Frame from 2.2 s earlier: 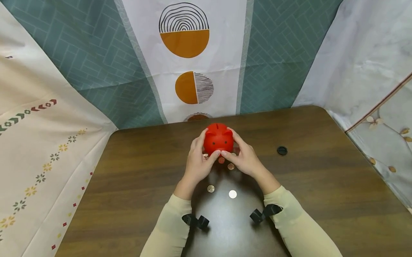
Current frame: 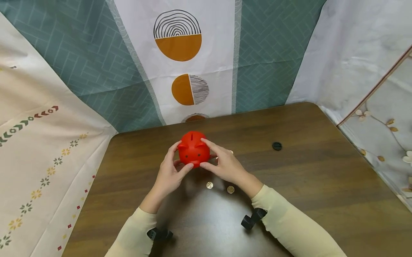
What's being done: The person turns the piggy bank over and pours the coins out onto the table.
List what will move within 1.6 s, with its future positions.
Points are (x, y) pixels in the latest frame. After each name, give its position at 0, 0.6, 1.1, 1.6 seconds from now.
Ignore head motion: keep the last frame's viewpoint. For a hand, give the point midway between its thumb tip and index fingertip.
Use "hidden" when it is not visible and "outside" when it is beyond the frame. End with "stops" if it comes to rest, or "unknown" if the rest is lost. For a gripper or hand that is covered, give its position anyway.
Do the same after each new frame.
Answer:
red piggy bank: (194, 149) (176, 161) (175, 164) (175, 165)
left hand: (186, 153) (167, 168) stops
right hand: (199, 152) (179, 165) stops

